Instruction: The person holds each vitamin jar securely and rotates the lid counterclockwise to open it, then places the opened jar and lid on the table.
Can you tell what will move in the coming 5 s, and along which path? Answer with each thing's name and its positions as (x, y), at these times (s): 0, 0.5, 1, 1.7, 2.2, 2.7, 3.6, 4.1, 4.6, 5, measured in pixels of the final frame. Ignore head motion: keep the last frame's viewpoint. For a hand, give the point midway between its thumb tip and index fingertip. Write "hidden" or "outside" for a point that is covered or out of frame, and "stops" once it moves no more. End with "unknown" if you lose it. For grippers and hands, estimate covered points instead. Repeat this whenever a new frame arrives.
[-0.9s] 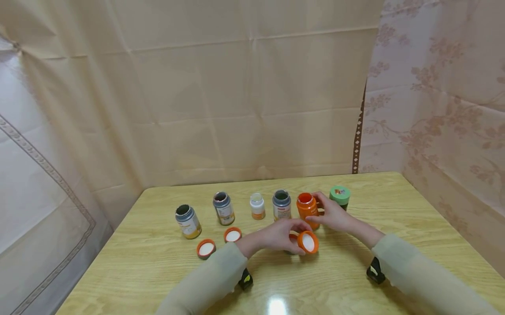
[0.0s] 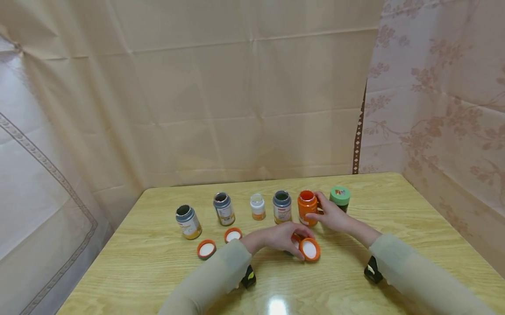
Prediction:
orange jar lid: (309, 249) (312, 250) (324, 264) stops
left hand: (310, 248) (312, 248) (312, 249) (314, 248) (303, 239) (285, 232) (259, 229) (248, 231) (240, 231) (240, 225)
right hand: (308, 205) (308, 203) (307, 203) (310, 197) (316, 193) (327, 188) (344, 198) (338, 202) (339, 202) (341, 192)

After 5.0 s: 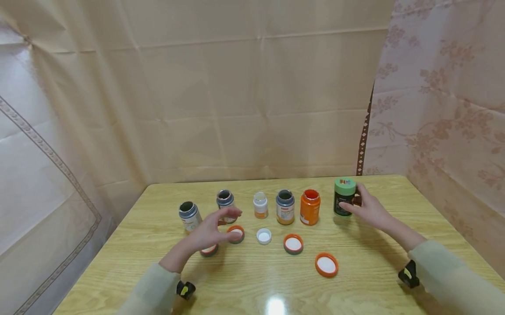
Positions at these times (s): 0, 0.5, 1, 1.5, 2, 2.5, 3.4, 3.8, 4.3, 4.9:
green jar with black label: (343, 200) (342, 196) (333, 205) (316, 217) (314, 220) stops
green jar lid: (345, 186) (338, 179) (317, 190) (297, 209) (294, 214) stops
left hand: (243, 223) (255, 209) (277, 205) (293, 210) (297, 214) stops
right hand: (345, 192) (341, 188) (325, 200) (308, 216) (305, 221) stops

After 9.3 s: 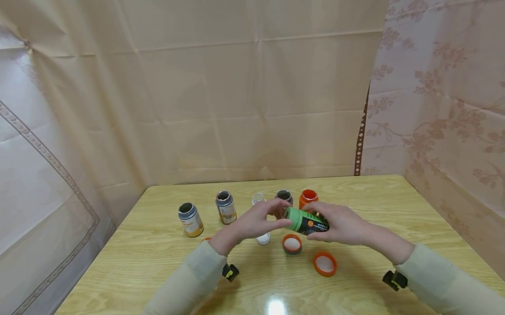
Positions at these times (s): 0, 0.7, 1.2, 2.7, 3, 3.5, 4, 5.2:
green jar with black label: (312, 223) (311, 223) (312, 223) (314, 221) (317, 219) (330, 213) (345, 210) (351, 213)
green jar lid: (294, 219) (293, 218) (293, 219) (288, 212) (287, 213) (290, 216) (295, 218) (319, 228)
left hand: (293, 216) (290, 218) (291, 216) (289, 213) (289, 214) (294, 217) (299, 218) (322, 229)
right hand: (305, 225) (305, 224) (305, 225) (308, 223) (312, 221) (326, 214) (340, 207) (348, 210)

